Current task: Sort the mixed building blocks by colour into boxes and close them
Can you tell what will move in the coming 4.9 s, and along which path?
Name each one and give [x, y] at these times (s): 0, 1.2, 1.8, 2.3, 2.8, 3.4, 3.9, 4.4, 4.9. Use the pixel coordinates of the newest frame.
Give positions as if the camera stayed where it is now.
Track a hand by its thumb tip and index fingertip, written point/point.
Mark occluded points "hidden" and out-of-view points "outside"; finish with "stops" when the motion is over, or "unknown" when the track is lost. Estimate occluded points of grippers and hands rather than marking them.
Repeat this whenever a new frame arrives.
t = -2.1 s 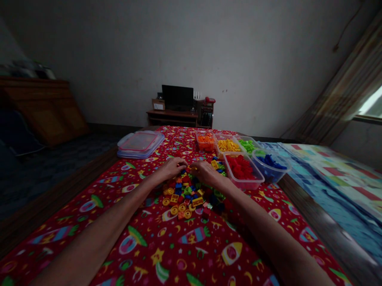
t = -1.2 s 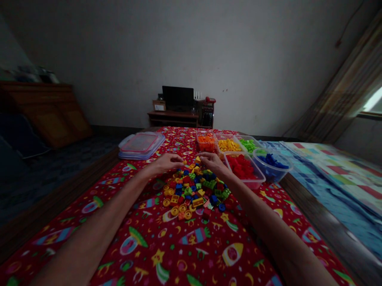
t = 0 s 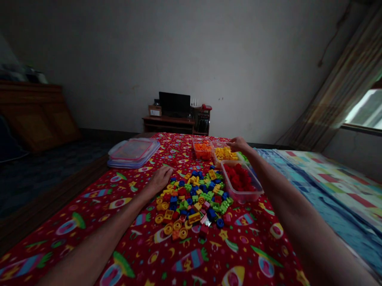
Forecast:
small yellow block: hidden hidden [188, 173] [202, 170] hidden hidden hidden hidden hidden
blue block: hidden hidden hidden hidden hidden hidden hidden [185, 183] [179, 176]
left hand: [173, 170]/[174, 174] [188, 178]/[194, 178] [191, 169]/[189, 165] [185, 163]/[186, 167] [172, 169]/[175, 169] [172, 169]/[176, 170] [187, 172]/[190, 168] [186, 189]/[189, 187] [182, 180]/[185, 179]
right hand: [226, 144]/[228, 148] [194, 182]/[188, 177] [191, 176]/[189, 165] [202, 170]/[201, 174] [227, 144]/[227, 146] [227, 150]/[222, 154] [209, 182]/[198, 170] [210, 186]/[204, 185] [205, 183]/[203, 184]

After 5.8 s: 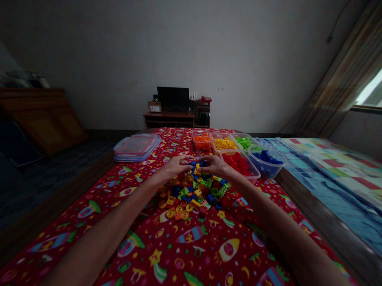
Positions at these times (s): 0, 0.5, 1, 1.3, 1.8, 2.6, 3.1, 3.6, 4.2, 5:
blue block: [193, 164] [198, 166] [211, 161] [216, 156] [226, 147] hidden hidden hidden hidden hidden
green square block: hidden hidden hidden hidden hidden hidden hidden hidden [204, 172] [206, 159]
left hand: [194, 168]/[196, 160] [198, 163]/[198, 161] [189, 158]/[191, 157] [184, 155]/[187, 155] [186, 156]/[190, 157] [219, 202]/[225, 197] [188, 187]/[197, 178] [193, 195]/[202, 184] [201, 178]/[203, 173] [194, 163]/[194, 165]
right hand: [199, 170]/[196, 164] [199, 170]/[192, 168] [206, 166]/[205, 167] [195, 182]/[194, 179] [220, 150]/[220, 148] [249, 135]/[245, 137] [221, 156]/[219, 161] [218, 164]/[214, 168] [209, 179]/[207, 175] [205, 163]/[201, 164]

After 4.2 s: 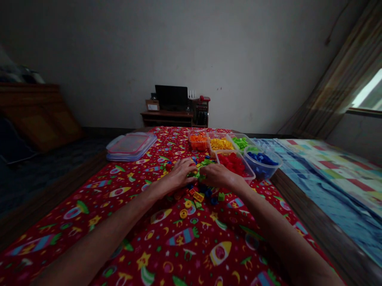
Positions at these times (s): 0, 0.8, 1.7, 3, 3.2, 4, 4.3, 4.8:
green square block: [199, 173] [200, 159] [192, 169] hidden hidden hidden hidden hidden
left hand: [196, 179]/[198, 173] [188, 163]/[188, 166] [187, 170]/[181, 174] [172, 159]/[174, 160] [171, 161]/[173, 160] [177, 170]/[182, 167] [179, 170]/[181, 168] [177, 170]/[177, 168]
right hand: [204, 180]/[202, 176] [200, 164]/[195, 165] [193, 174]/[185, 168] [231, 138]/[227, 138] [212, 152]/[208, 155] [197, 168]/[193, 155] [202, 168]/[192, 156] [200, 158]/[194, 150]

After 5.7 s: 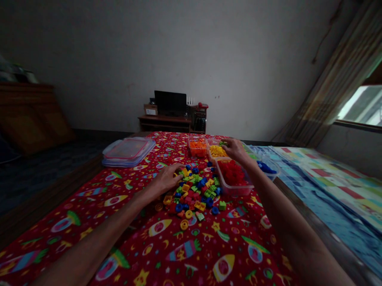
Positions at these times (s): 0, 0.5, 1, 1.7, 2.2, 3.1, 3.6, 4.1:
left hand: [182, 175]/[185, 168] [180, 175]/[184, 170] [175, 170]/[179, 168] [167, 171]/[171, 171] [173, 182]/[178, 181] [178, 166]/[176, 172] [183, 169]/[184, 169] [184, 167]/[183, 166]
right hand: [223, 146]/[219, 140] [237, 135]/[234, 132] [198, 167]/[191, 163] [183, 176]/[181, 175] [187, 169]/[187, 163] [180, 175]/[185, 179] [181, 172]/[177, 167] [182, 170]/[181, 166]

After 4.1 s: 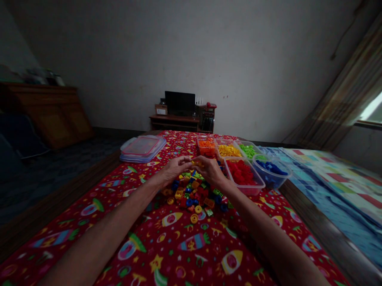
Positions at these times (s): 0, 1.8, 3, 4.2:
left hand: [194, 164]/[193, 163] [177, 166]/[179, 165] [196, 161]/[201, 167] [182, 168]/[183, 167]
right hand: [193, 167]/[191, 163] [222, 137]/[222, 134] [209, 163]/[205, 166] [197, 167]/[192, 161]

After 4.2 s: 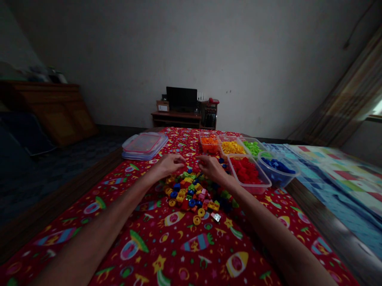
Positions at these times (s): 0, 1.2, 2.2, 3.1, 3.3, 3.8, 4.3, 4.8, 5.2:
small yellow block: hidden hidden hidden hidden [185, 169] [194, 172] [211, 158] hidden hidden
left hand: [184, 165]/[186, 165] [184, 170]/[185, 168] [173, 176]/[177, 177] [185, 171]/[183, 173] [190, 167]/[188, 168] [197, 175]/[197, 162] [193, 162]/[193, 156] [172, 179]/[177, 177] [174, 177]/[175, 178]
right hand: [200, 165]/[195, 159] [239, 149]/[235, 148] [198, 178]/[194, 179] [198, 176]/[192, 172] [198, 172]/[192, 166] [197, 178]/[191, 174] [208, 162]/[204, 158] [234, 138]/[235, 136] [228, 150]/[224, 152]

